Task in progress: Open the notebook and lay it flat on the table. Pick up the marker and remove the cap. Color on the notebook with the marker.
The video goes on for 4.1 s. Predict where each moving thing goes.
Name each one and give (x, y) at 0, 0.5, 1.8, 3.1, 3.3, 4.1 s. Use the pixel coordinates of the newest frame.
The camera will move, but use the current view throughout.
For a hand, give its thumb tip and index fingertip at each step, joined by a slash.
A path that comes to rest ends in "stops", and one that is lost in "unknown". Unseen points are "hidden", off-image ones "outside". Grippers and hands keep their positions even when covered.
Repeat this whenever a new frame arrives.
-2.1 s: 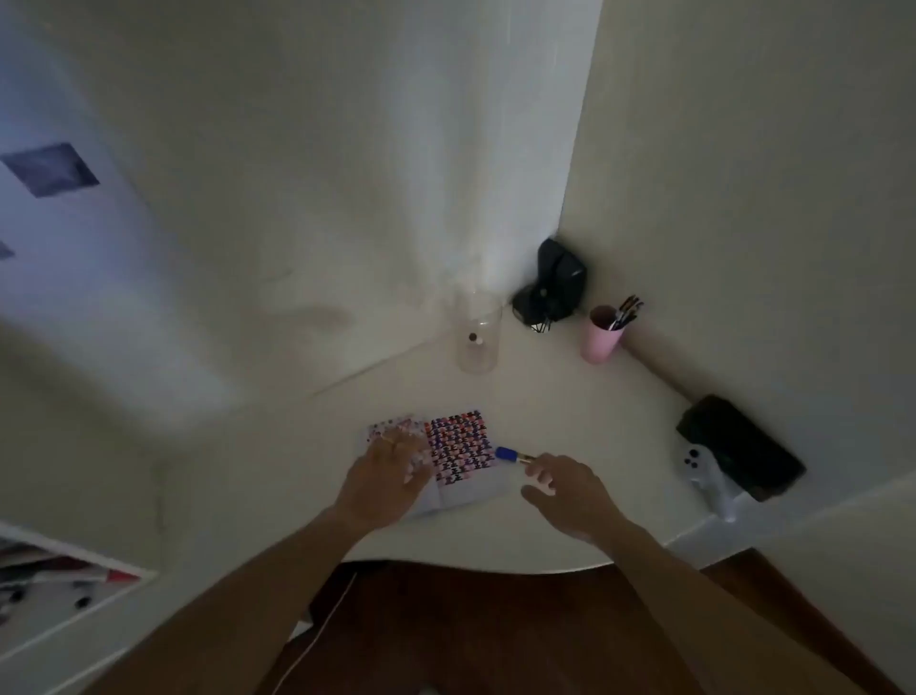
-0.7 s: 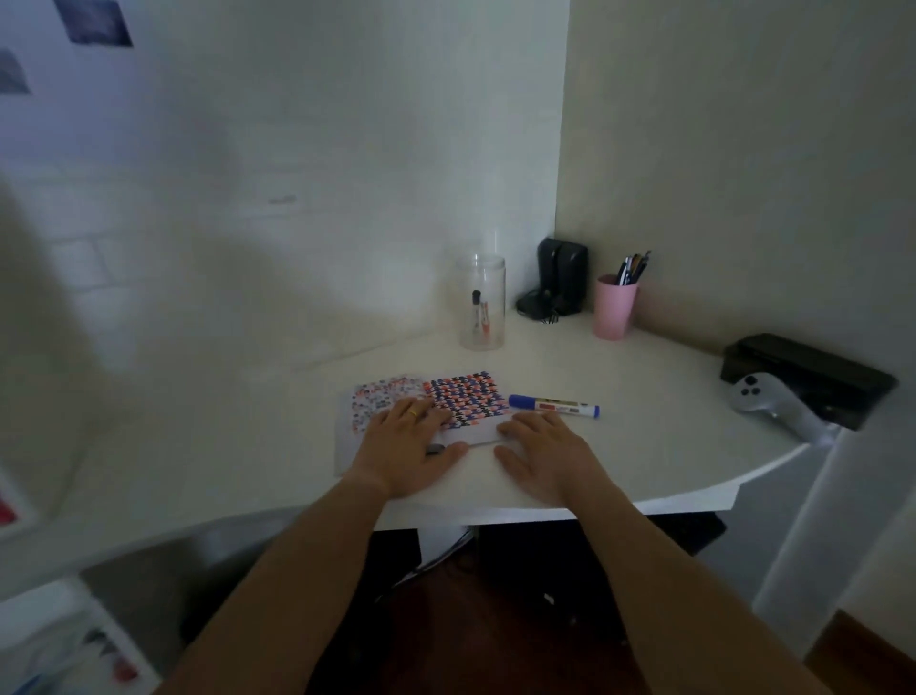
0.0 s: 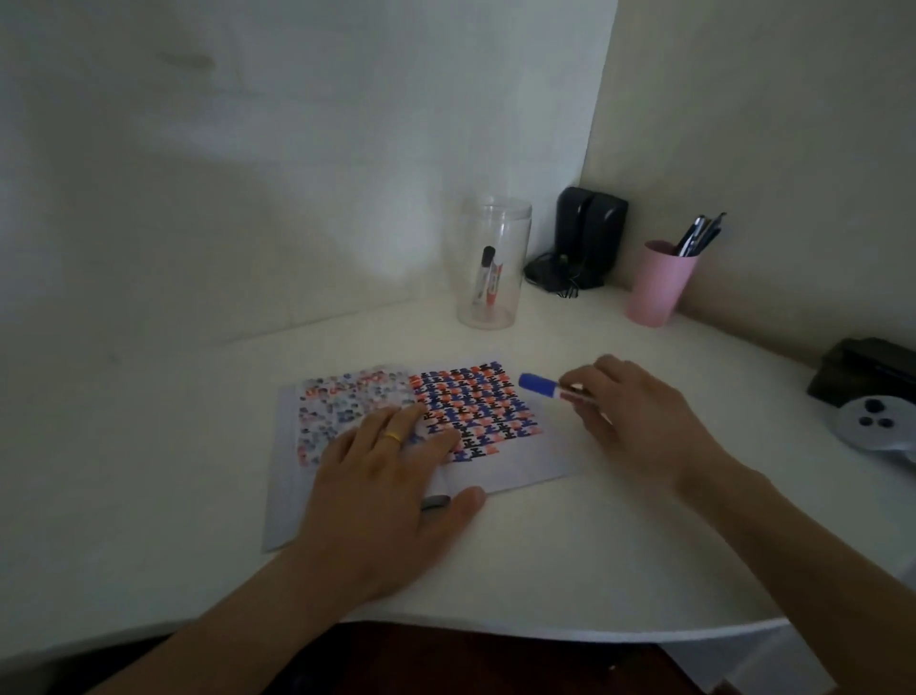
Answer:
white marker with blue end: (581, 397) (507, 381) (531, 354) (563, 400) (573, 397) (567, 402)
blue marker cap: (538, 384) (453, 363) (486, 374) (455, 411) stops
left hand: (479, 484)/(453, 424) (467, 374)/(464, 335) (490, 375)/(463, 388) (476, 416)/(467, 402) stops
right hand: (579, 401)/(563, 379) (495, 380)/(496, 374) (498, 346)/(501, 384) (518, 417)/(517, 415) (523, 418)/(522, 419) (516, 425)/(519, 425)

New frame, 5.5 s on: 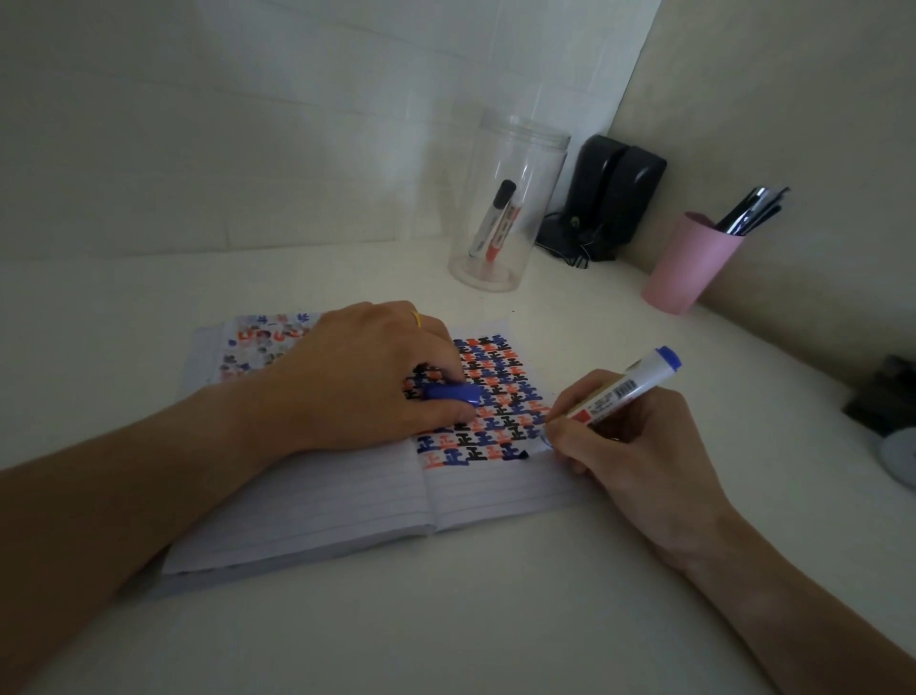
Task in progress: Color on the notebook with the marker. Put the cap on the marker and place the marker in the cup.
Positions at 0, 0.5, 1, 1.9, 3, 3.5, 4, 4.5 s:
white marker with blue end: (611, 397) (582, 295) (573, 299) (536, 316) (491, 350) (583, 46) (494, 215) (494, 215)
blue marker cap: (452, 393) (454, 394) (417, 290) (451, 316) (505, 284) (630, 6) (511, 180) (511, 180)
left hand: (486, 408)/(473, 382) (490, 405)/(471, 383) (427, 296)/(431, 281) (455, 322)/(459, 306) (424, 294)/(432, 270) (417, 293)/(426, 271) (420, 296)/(430, 278) (439, 366)/(438, 349)
right hand: (542, 430)/(549, 432) (539, 300)/(539, 307) (541, 301)/(533, 291) (541, 312)/(516, 314) (491, 342)/(510, 262) (608, 58)/outside (566, 115)/(554, 124) (511, 364)/(511, 348)

